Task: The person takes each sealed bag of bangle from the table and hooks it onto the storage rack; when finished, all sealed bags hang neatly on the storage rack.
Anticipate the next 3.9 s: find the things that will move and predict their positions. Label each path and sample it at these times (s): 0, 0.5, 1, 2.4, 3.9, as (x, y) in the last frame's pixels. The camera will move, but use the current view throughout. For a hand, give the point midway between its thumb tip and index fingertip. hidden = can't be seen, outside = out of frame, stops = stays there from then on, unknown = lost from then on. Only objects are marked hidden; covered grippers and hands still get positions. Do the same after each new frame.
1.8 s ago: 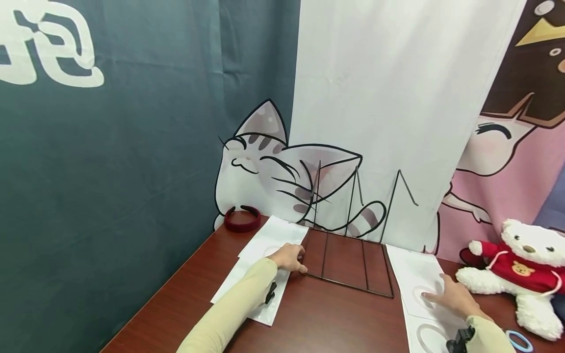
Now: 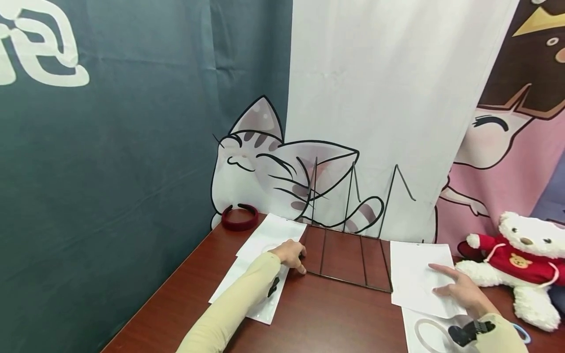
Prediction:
white sealed bag with bangle: (426, 277) (428, 266) (426, 261) (416, 241) (402, 210)
right hand: (435, 280) (434, 266) (438, 263) (426, 244) (409, 216)

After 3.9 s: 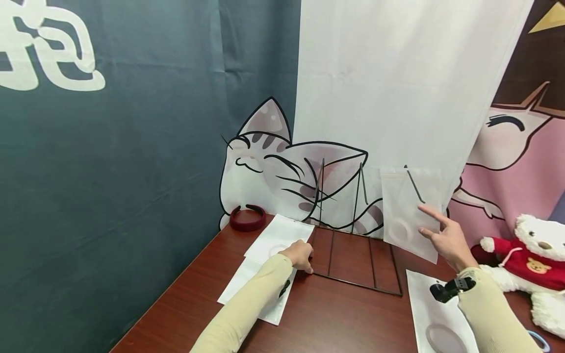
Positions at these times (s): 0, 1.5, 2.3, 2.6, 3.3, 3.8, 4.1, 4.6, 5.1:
white sealed bag with bangle: (443, 320) (443, 320) (447, 318) (448, 319) (443, 308) (429, 288) (426, 269) (424, 253) (420, 242)

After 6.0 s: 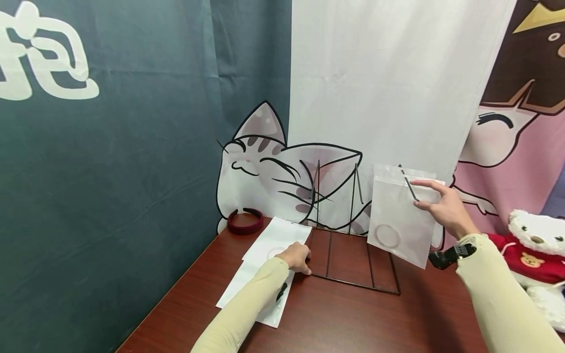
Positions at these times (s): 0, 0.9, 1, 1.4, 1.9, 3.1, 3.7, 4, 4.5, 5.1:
white sealed bag with bangle: (278, 241) (278, 241) (278, 241) (278, 241) (278, 241) (278, 241) (283, 238) (293, 238) (314, 241) (340, 239)
left hand: (309, 269) (309, 268) (309, 268) (308, 267) (271, 246) (265, 241) (269, 240) (278, 238) (297, 244) (319, 245)
right hand: (413, 194) (412, 266) (410, 272) (390, 280) stops

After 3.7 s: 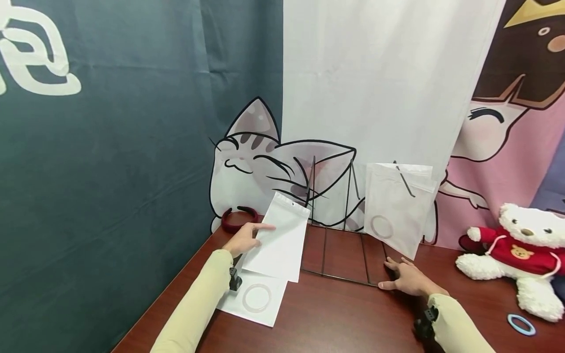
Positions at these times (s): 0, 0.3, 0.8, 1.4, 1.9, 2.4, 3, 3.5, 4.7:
white sealed bag with bangle: (278, 236) (289, 236) (310, 239) (337, 236) (341, 230) (339, 224) (343, 209) (340, 203) (346, 202)
left hand: (264, 238) (274, 236) (293, 242) (315, 243) (322, 238) (325, 230) (331, 213) (331, 205) (282, 245)

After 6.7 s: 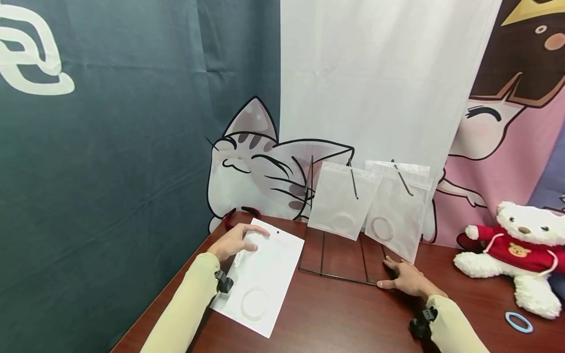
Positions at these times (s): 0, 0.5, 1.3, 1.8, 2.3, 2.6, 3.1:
white sealed bag with bangle: (260, 276) (269, 264) (295, 234) (297, 224) (303, 215) (305, 206) hidden
left hand: (261, 243) (264, 232) (285, 212) (289, 206) (294, 196) (297, 187) unknown

